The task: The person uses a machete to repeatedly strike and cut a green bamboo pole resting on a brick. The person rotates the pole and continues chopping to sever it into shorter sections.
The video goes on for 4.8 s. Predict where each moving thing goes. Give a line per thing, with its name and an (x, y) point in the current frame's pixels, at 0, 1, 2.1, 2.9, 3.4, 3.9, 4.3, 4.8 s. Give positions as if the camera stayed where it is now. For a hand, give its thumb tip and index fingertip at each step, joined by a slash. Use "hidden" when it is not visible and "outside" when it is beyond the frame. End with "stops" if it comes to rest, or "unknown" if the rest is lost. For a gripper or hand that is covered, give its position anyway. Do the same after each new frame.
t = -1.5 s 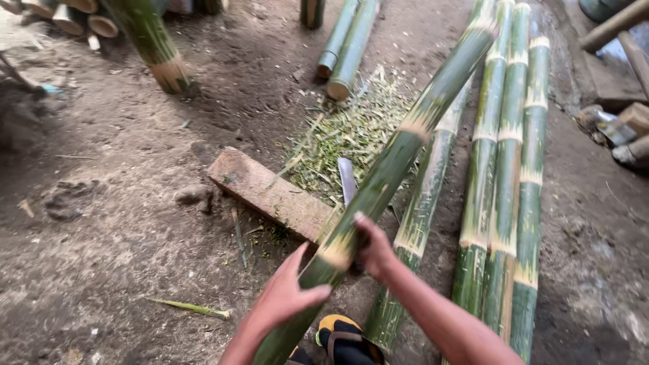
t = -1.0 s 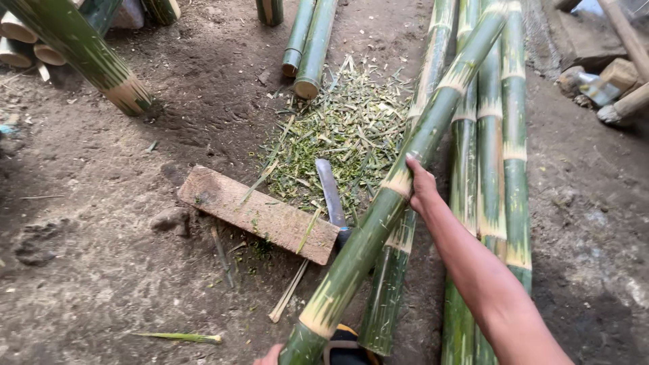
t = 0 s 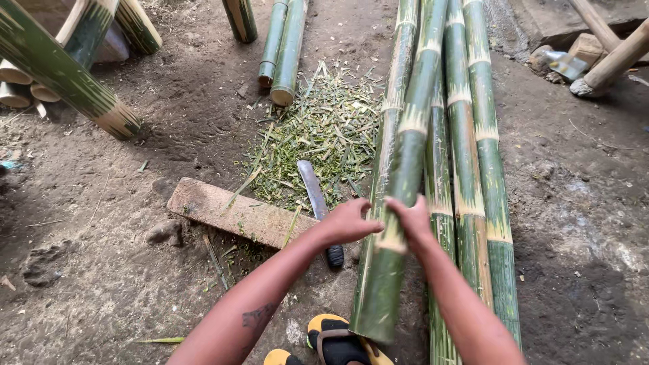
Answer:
thick bamboo pole with shaved nodes: (414, 127) (452, 98) stops
slender green bamboo pole: (278, 20) (278, 20) (278, 20) outside (245, 27) (236, 108) (235, 104) (249, 94)
machete with dark handle: (318, 206) (318, 206) (318, 206) (318, 206) (318, 206) (318, 206) (318, 206) (325, 191)
left hand: (381, 223)/(368, 203) (357, 224)/(352, 218) (257, 114)/(240, 94) (244, 145)/(231, 137) (263, 168)/(260, 171) (253, 273)/(235, 269) (259, 301)/(233, 294) (240, 279)/(216, 270)
right hand: (385, 198)/(405, 194) (358, 251)/(357, 245) (260, 79)/(260, 75) (252, 87)/(262, 93) (255, 181)/(261, 186) (294, 231)/(302, 224) (315, 234)/(334, 211) (309, 242)/(335, 217)

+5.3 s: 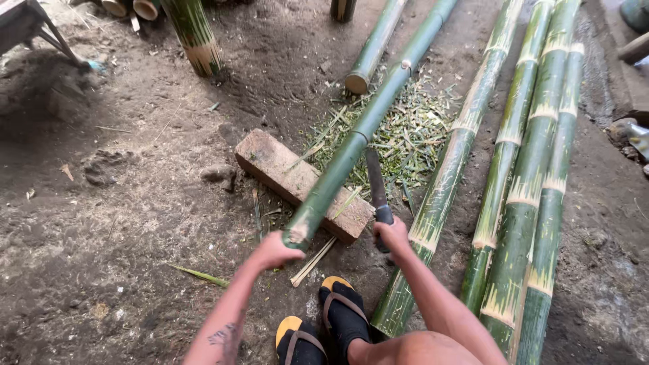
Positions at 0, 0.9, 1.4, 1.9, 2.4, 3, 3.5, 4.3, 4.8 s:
slender green bamboo pole: (385, 98) (376, 115) (375, 106) (375, 105) (379, 100) (381, 98) (383, 100) stops
machete with dark handle: (378, 193) (310, 231) (303, 260) (308, 257) (313, 250) (318, 241) (321, 229) (313, 254) (323, 227)
left hand: (305, 256)/(295, 244) (313, 256)/(294, 250) (318, 269)/(298, 261) (318, 268)/(301, 262) (318, 262)/(300, 254) (325, 244)/(315, 236) (328, 249)/(309, 245) (327, 259)/(312, 253) (325, 257)/(305, 248)
right hand: (366, 222)/(376, 212) (357, 271)/(350, 255) (355, 278)/(344, 265) (358, 279)/(347, 266) (365, 270)/(355, 262) (369, 266)/(363, 258) (368, 259)/(365, 248) (366, 269)/(362, 260) (372, 266)/(366, 253)

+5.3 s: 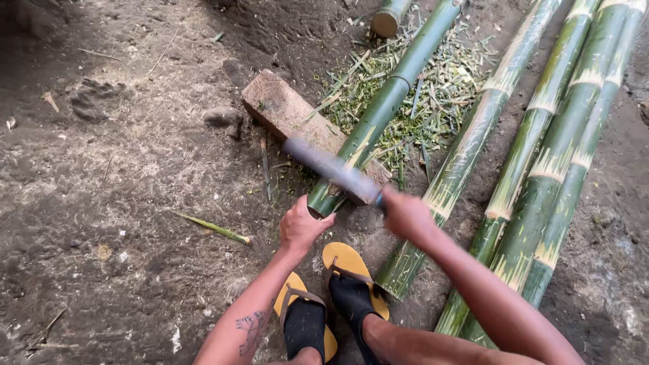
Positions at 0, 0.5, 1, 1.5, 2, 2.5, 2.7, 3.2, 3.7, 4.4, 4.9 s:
slender green bamboo pole: (424, 46) (427, 47) (429, 39) (412, 33) (414, 34) (412, 32) (412, 35) (410, 36) (402, 31) (387, 40) (385, 41)
machete with dark handle: (343, 174) (324, 199) (361, 151) (324, 155) (308, 188) (302, 201) (316, 180) (328, 163) (373, 128) (319, 136) (287, 151)
left hand: (335, 215)/(310, 203) (337, 220)/(314, 210) (333, 216)/(309, 199) (310, 213)/(288, 201) (309, 212)/(292, 202) (309, 209)/(297, 204) (309, 210)/(294, 200) (309, 207)/(293, 202) (266, 207)/(247, 186) (241, 185)/(224, 173) (317, 126)/(307, 107)
right hand: (392, 206)/(389, 203) (376, 239)/(369, 219) (391, 196)/(398, 186) (350, 189)/(368, 182) (335, 212)/(358, 218) (330, 212)/(354, 212) (341, 203)/(362, 210) (344, 195)/(366, 205) (378, 170)/(393, 178) (327, 180)/(338, 181) (311, 208)/(321, 196)

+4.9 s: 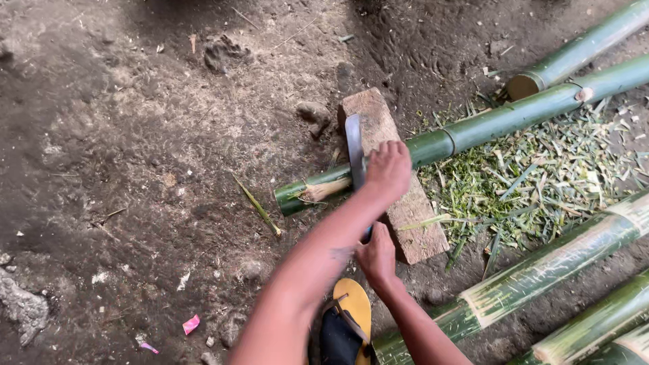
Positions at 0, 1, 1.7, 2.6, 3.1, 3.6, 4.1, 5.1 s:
machete with dark handle: (358, 172) (355, 167) (329, 174) (351, 169) (325, 185) (325, 186) (310, 197) (320, 180)
left hand: (398, 164)/(397, 142) (405, 149)/(399, 123) (410, 172)/(398, 133) (405, 160)/(400, 125) (398, 169)/(395, 132) (398, 168)/(396, 131) (391, 163)/(395, 131) (396, 165)/(393, 135)
right hand: (352, 237)/(367, 230) (333, 225)/(333, 223) (331, 224)/(331, 228) (327, 228)/(327, 228) (318, 246)/(323, 243) (314, 248)/(319, 247) (326, 242)/(331, 243) (322, 222)/(323, 219)

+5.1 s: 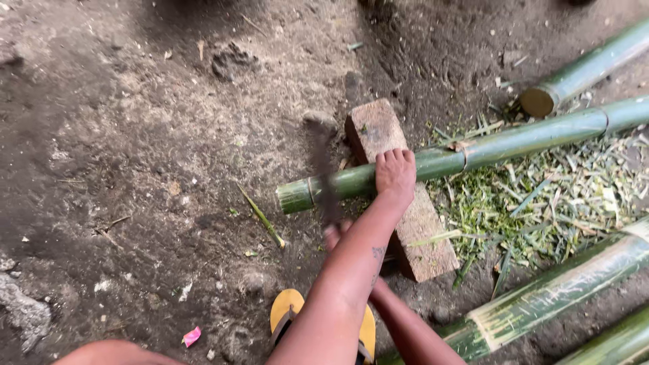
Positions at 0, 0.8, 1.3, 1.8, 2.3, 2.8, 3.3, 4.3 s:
machete with dark handle: (327, 191) (338, 188) (326, 186) (348, 185) (326, 184) (324, 182) (361, 170) (323, 191)
left hand: (405, 175)/(402, 145) (407, 191)/(401, 153) stops
right hand: (328, 233)/(329, 230) (335, 236)/(332, 237) (331, 234)/(335, 233) (322, 236)/(322, 238) (326, 233)/(329, 236) (323, 239)/(327, 239) (330, 233)/(333, 236) (316, 245)/(322, 247)

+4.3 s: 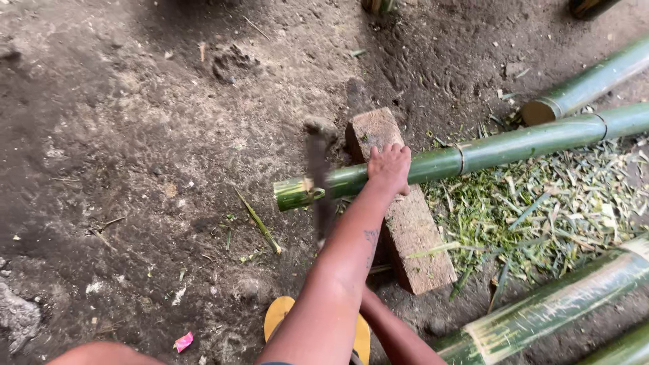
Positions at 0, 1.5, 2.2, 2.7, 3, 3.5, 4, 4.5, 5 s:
slender green bamboo pole: (534, 141) (546, 159) (542, 154) (541, 154) (542, 152) (542, 151) (540, 152) (541, 149) (542, 159)
machete with dark handle: (321, 198) (370, 202) (331, 197) (343, 197) (313, 203) (359, 192) (283, 218) (306, 205) (330, 198)
left hand: (407, 197)/(403, 156) (416, 186)/(412, 159) (408, 196)/(406, 164) (413, 198)/(407, 166) (409, 196)/(410, 164) (414, 197)/(408, 158) (411, 199)/(408, 161) (410, 186)/(409, 154) (413, 177)/(412, 157)
right hand: (313, 251)/(319, 254) (332, 252)/(336, 255) (331, 248)/(334, 249) (336, 249)/(332, 247) (324, 255)/(326, 254) (332, 253)/(332, 251) (309, 265)/(316, 262) (310, 257)/(316, 255) (333, 251)/(336, 248)

